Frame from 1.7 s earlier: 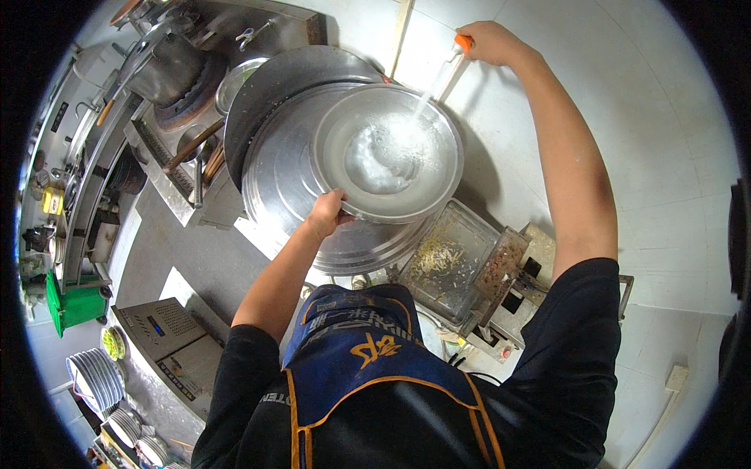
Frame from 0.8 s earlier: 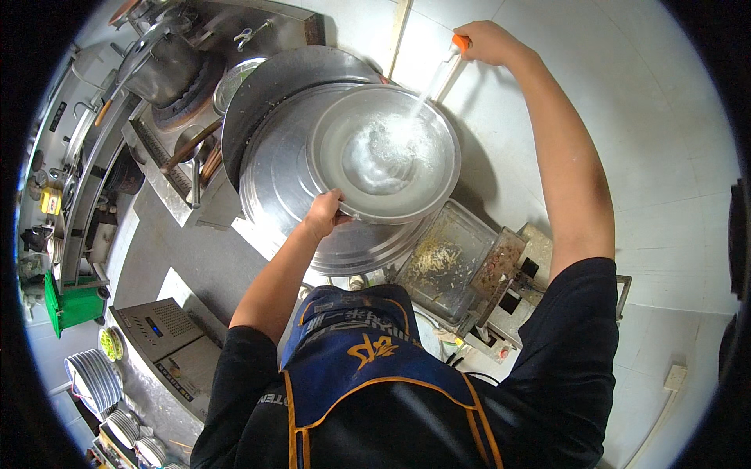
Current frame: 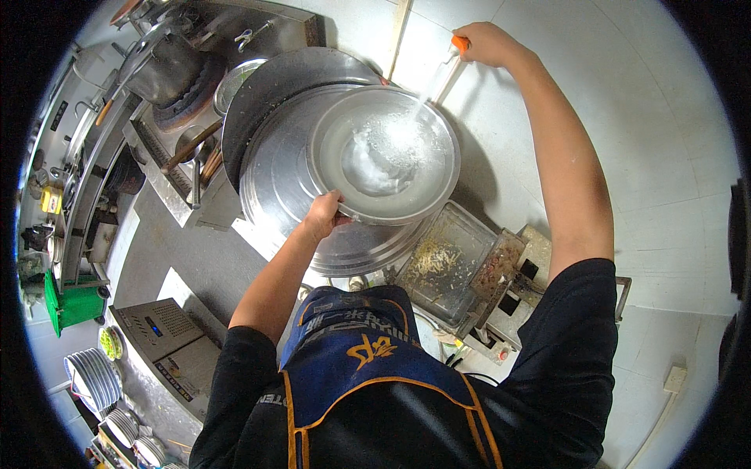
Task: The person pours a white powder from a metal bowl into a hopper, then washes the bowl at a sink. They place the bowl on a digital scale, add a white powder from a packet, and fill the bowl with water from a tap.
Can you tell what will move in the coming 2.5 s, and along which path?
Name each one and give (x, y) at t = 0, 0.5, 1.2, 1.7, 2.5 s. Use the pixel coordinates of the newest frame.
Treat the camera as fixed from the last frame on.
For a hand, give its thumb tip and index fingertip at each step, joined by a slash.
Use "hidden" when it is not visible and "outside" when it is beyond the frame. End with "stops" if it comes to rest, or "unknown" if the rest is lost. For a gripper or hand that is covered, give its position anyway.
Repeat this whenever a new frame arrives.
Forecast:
right hand: (466, 56)/(458, 35) (462, 56)/(463, 43) (412, 103)/(413, 90) (402, 196)/(402, 196) (394, 157)/(386, 143)

